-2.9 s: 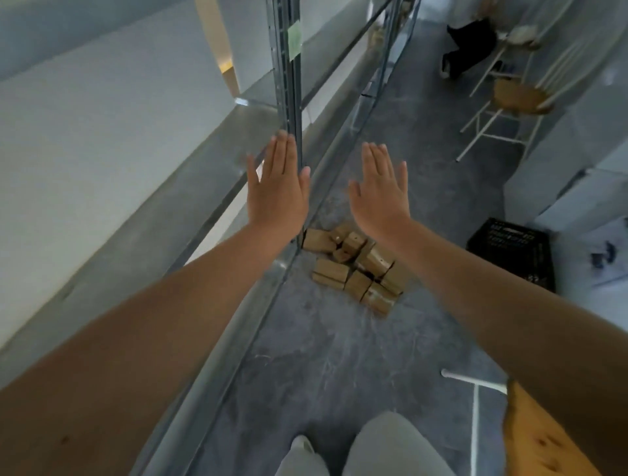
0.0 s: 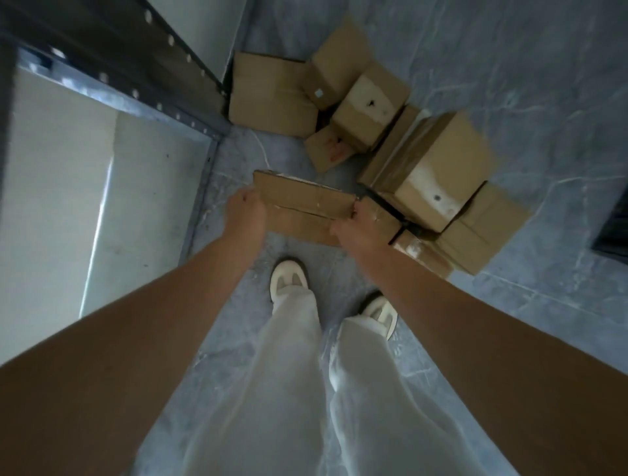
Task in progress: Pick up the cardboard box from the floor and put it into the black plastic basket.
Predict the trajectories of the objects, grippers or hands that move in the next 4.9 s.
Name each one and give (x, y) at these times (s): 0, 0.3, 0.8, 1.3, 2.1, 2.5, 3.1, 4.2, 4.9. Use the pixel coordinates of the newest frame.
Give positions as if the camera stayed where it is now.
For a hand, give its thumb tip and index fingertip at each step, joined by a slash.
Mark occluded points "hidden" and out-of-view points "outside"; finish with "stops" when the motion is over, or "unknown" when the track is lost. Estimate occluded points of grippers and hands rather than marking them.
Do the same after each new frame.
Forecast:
worn oblong cardboard box with white label: (304, 208) outside hidden hidden hidden hidden hidden hidden outside
left hand: (247, 190)/(262, 194) outside/(245, 1) unknown
right hand: (337, 224)/(338, 207) outside unknown

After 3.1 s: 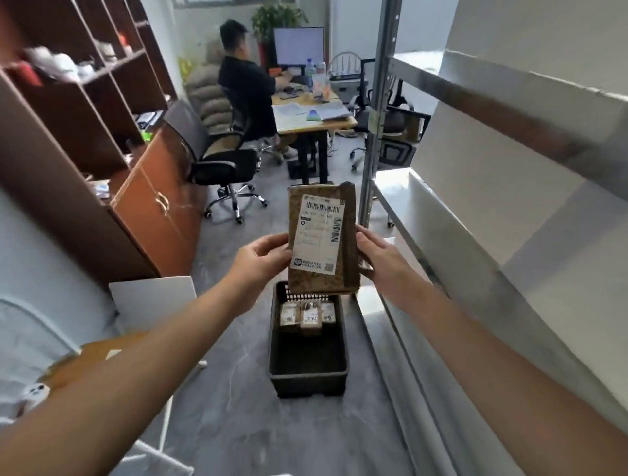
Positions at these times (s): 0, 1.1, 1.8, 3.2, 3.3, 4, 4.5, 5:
worn oblong cardboard box with white label: (323, 239) (267, 194) (291, 280) (296, 334) (296, 334) (286, 293) hidden hidden
left hand: (296, 251)/(294, 240) (262, 213)/(259, 211) (277, 295)/(272, 298) (286, 351)/(285, 350) (289, 346)/(290, 352) (282, 252)/(283, 253) (272, 107)/(267, 85) (370, 76)/(368, 36)
right hand: (357, 235)/(345, 228) (293, 217)/(295, 212) (319, 282)/(312, 288) (305, 345)/(308, 338) (310, 344)/(311, 339) (297, 253)/(297, 245) (300, 121)/(304, 94) (412, 83)/(443, 29)

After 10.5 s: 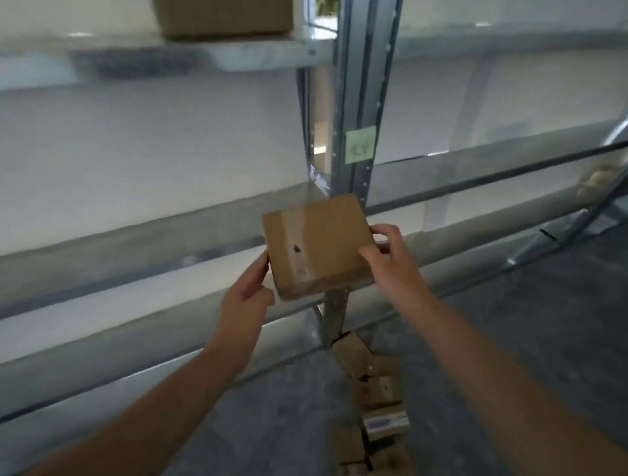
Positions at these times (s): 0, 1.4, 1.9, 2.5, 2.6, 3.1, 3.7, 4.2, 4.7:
cardboard box with blue-and-white label and handwriting: (319, 246) hidden hidden hidden hidden hidden hidden hidden outside
left hand: (267, 304)/(274, 253) outside unknown

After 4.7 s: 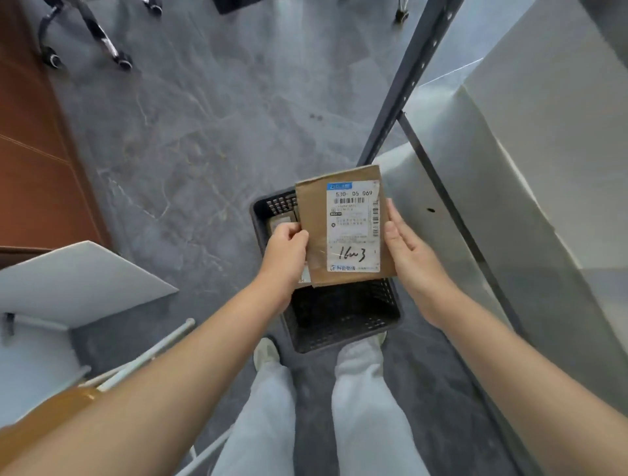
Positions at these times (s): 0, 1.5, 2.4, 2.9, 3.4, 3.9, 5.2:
cardboard box with blue-and-white label and handwriting: (343, 227) (322, 299) (323, 294) hidden hidden hidden hidden
left hand: (303, 230)/(314, 228) (302, 304)/(307, 289) (321, 219)/(314, 202) unknown
right hand: (389, 220)/(390, 198) (324, 310)/(337, 306) (335, 216)/(350, 195) unknown

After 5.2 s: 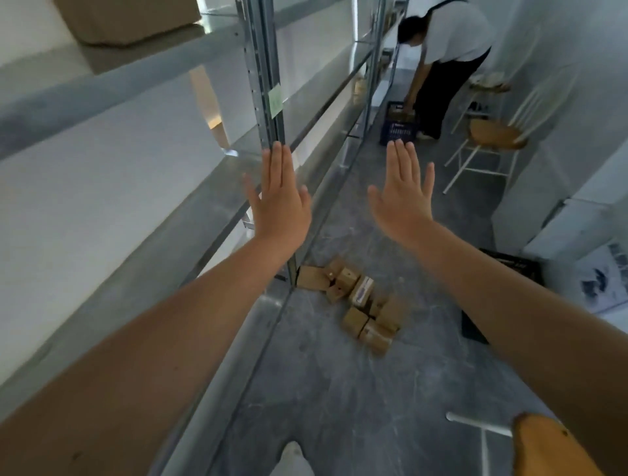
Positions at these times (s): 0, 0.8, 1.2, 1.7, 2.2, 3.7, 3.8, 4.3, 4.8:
small taped cardboard box with white label: (391, 313) (391, 313) (391, 313) (391, 313) (391, 309) (390, 61) (372, 55) (231, 84) outside
left hand: (298, 183)/(280, 145) (411, 199)/(410, 173) (410, 237)/(402, 220) (378, 317)/(374, 323) (378, 304)/(381, 314) (360, 59)/(354, 58) (340, 58)/(332, 56) (191, 145)/(182, 134) outside
right hand: (376, 182)/(397, 142) (451, 205)/(473, 194) (451, 239)/(462, 230) (397, 293)/(399, 286) (395, 293)/(397, 297) (420, 45)/(402, 68) (404, 43)/(388, 64) (266, 73)/(256, 86) (75, 84)/(46, 93)

